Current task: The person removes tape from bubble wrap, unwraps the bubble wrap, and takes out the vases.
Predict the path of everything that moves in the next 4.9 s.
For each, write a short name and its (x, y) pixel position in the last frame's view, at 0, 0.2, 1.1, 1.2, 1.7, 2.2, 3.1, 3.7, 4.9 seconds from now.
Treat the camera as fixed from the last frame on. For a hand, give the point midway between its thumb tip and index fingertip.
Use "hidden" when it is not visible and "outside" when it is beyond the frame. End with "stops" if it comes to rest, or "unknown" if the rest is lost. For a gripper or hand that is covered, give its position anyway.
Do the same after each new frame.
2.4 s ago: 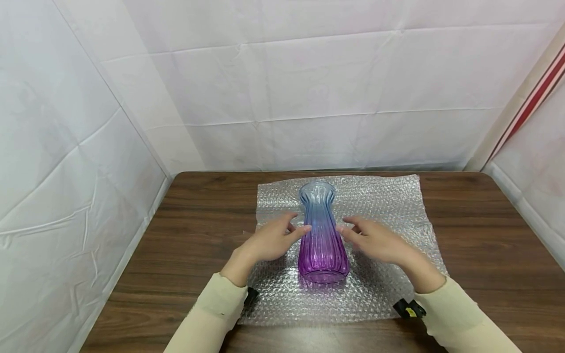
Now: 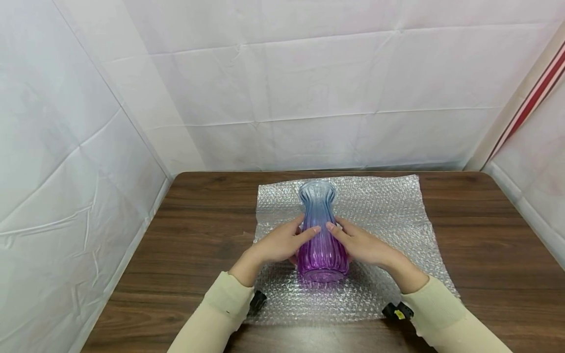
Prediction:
blue and purple ribbed glass vase: (320, 231) (320, 230) (318, 219) (317, 218) (317, 215) (317, 212) (315, 207) (312, 203) (300, 201)
left hand: (317, 218) (316, 216) (310, 210) (310, 210) (310, 208) (312, 208) (311, 211) (307, 207) (296, 205)
right hand: (332, 218) (331, 217) (328, 209) (328, 209) (328, 207) (326, 207) (321, 208) (318, 206) (310, 203)

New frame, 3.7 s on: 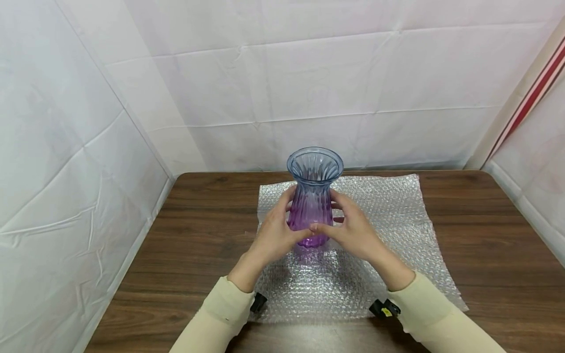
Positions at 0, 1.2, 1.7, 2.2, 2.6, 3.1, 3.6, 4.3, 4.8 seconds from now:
blue and purple ribbed glass vase: (313, 202) (301, 200) (295, 200) (287, 199) (277, 198) (266, 197) (255, 196) (247, 195) (239, 193)
left hand: (308, 206) (297, 205) (291, 204) (283, 204) (276, 204) (266, 204) (256, 203) (247, 202) (240, 199)
right hand: (318, 205) (311, 202) (305, 202) (296, 201) (287, 200) (276, 199) (269, 200) (263, 203) (255, 200)

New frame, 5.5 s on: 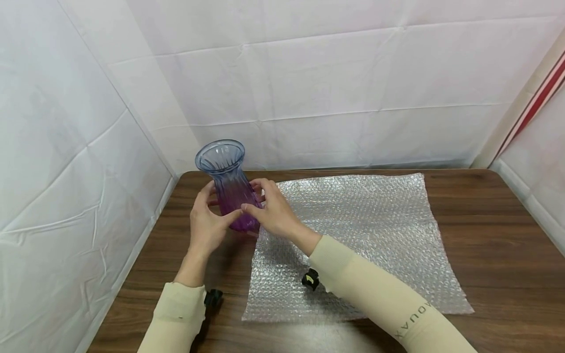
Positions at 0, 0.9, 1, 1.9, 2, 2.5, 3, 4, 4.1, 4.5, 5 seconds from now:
blue and purple ribbed glass vase: (232, 189) (226, 185) (225, 185) (220, 182) (220, 181) stops
left hand: (235, 194) (228, 190) (227, 190) (223, 186) (223, 185) (222, 184) (223, 184) (217, 185) (217, 185) (217, 186) (216, 192)

